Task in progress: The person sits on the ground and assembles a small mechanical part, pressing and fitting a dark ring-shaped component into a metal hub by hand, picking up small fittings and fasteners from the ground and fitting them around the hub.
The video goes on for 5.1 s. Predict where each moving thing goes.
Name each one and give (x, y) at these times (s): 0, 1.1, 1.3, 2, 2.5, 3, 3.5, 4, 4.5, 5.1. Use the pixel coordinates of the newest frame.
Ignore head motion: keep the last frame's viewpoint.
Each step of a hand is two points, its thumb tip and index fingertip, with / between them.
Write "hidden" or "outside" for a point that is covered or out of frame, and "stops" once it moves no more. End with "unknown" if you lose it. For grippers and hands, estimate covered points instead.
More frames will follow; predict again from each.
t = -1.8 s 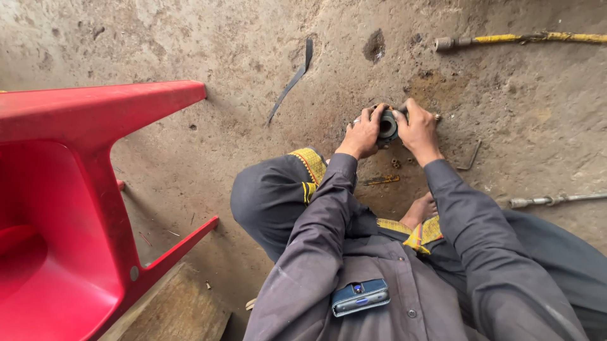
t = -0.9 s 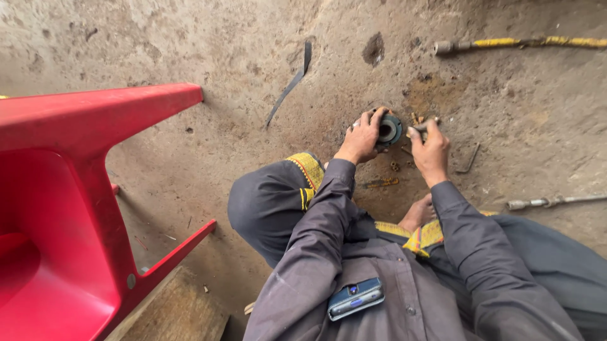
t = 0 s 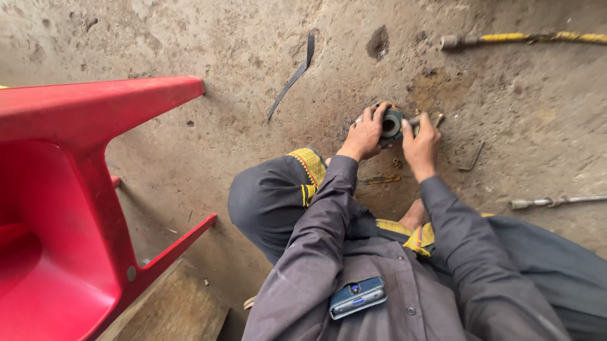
small dark piece of sandpaper: (413, 123) (408, 118) (405, 132) (404, 132) (406, 126) (404, 130) (406, 131) (400, 117) stops
right hand: (405, 126)/(415, 123) (399, 119)/(410, 119) (397, 128)/(408, 131) (397, 131)/(406, 131) (399, 128)/(408, 128) (399, 129)/(408, 130) (399, 123)/(408, 119) stops

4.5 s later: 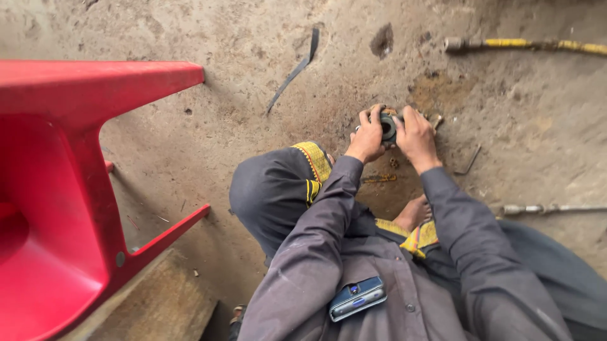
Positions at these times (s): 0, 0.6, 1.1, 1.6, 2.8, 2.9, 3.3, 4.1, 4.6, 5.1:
small dark piece of sandpaper: (399, 117) (399, 116) (404, 127) (406, 133) (402, 126) (401, 127) (403, 132) (402, 130) (402, 126) (401, 121)

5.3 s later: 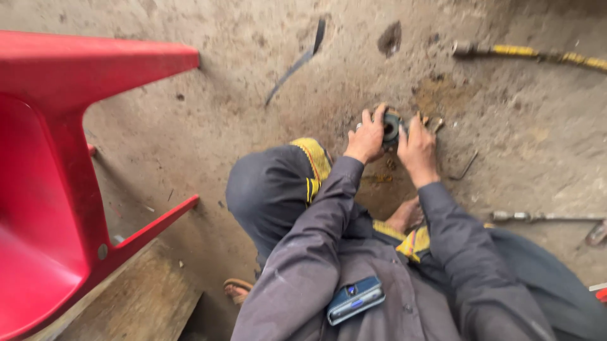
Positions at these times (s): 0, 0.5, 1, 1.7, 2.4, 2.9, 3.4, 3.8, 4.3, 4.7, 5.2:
small dark piece of sandpaper: (405, 126) (404, 123) (408, 125) (420, 134) (406, 135) (408, 132) (405, 130) (408, 135) (407, 130) (404, 142) (406, 132)
right hand: (401, 126)/(410, 124) (398, 123)/(407, 121) (401, 127)/(411, 126) (419, 127)/(428, 127) (399, 130)/(408, 129) (400, 129)/(408, 126) (398, 126)/(407, 128) (398, 124)/(408, 127) (398, 126)/(409, 126) (398, 134)/(408, 135) (398, 128)/(407, 129)

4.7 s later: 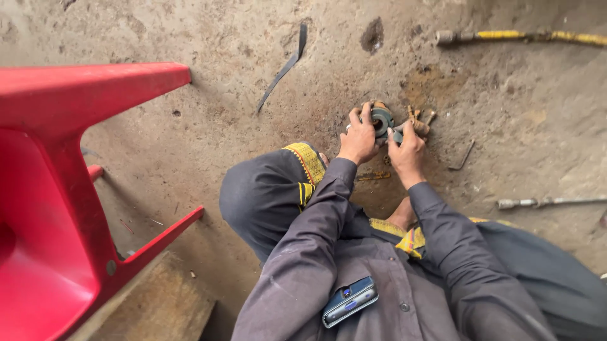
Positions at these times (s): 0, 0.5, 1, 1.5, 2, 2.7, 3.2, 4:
small dark piece of sandpaper: (397, 135) (398, 126) (397, 119) (403, 128) (403, 126) (404, 121) (425, 126) (406, 134)
left hand: (382, 144)/(367, 101) (385, 142)/(369, 101) (383, 143)/(368, 101) (382, 146)/(373, 102) (385, 144)/(374, 100) (386, 145)/(377, 100) (380, 148)/(385, 100) (390, 144)/(375, 101)
right hand: (390, 128)/(400, 128) (390, 122)/(399, 122) (390, 118)/(403, 112) (390, 117)/(402, 116) (391, 115)/(403, 117) (395, 118)/(407, 117) (411, 118)/(413, 122) (395, 124)/(405, 127)

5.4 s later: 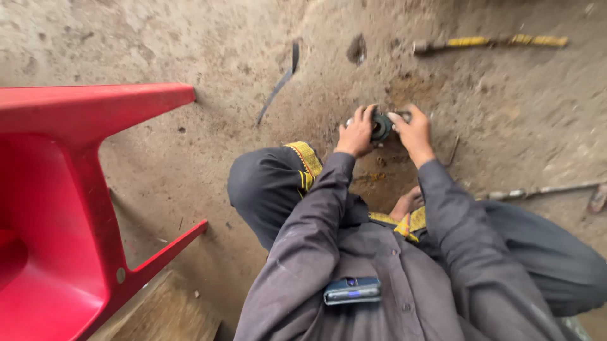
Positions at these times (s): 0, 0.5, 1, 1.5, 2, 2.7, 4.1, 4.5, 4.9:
round flanged metal hub: (379, 127) (374, 128) (358, 104) (366, 94) (361, 106) (375, 112) (370, 125) stops
small dark piece of sandpaper: (402, 117) (443, 172) (428, 171) (426, 169) (427, 170) (421, 166) (387, 177) (392, 144) (388, 126)
left hand: (381, 142)/(370, 103) (353, 104)/(385, 102) (375, 115)/(335, 91) (382, 129)/(343, 98) (382, 114)/(340, 87) (374, 122)/(363, 86) (373, 172)/(377, 161) (367, 147)/(350, 119) (375, 147)/(372, 91)
right hand: (394, 111)/(405, 108) (447, 167)/(448, 171) (428, 167)/(431, 170) (423, 165)/(427, 168) (425, 166)/(429, 170) (416, 162)/(419, 165) (389, 177)/(392, 174) (387, 143)/(387, 142) (381, 118)/(392, 122)

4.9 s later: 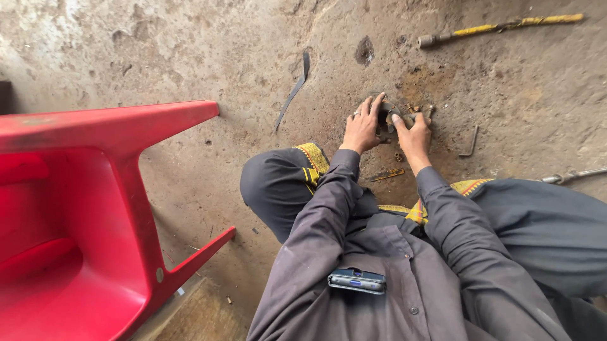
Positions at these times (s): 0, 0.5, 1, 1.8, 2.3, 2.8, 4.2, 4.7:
small dark piece of sandpaper: (403, 120) (406, 120) (407, 120) (439, 116) (411, 124) (400, 119) (402, 116) (403, 111)
left hand: (391, 141)/(382, 87) (389, 134)/(382, 95) (390, 137)/(382, 95) (385, 128)/(382, 90) (394, 127)/(378, 86) (403, 138)/(381, 89) (392, 130)/(389, 94) (393, 129)/(390, 95)
right hand: (395, 113)/(407, 116) (395, 118)/(409, 122) (392, 124)/(407, 128) (427, 118)/(437, 112) (404, 126)/(411, 123) (405, 134)/(400, 121) (407, 152)/(403, 116) (404, 155)/(405, 116)

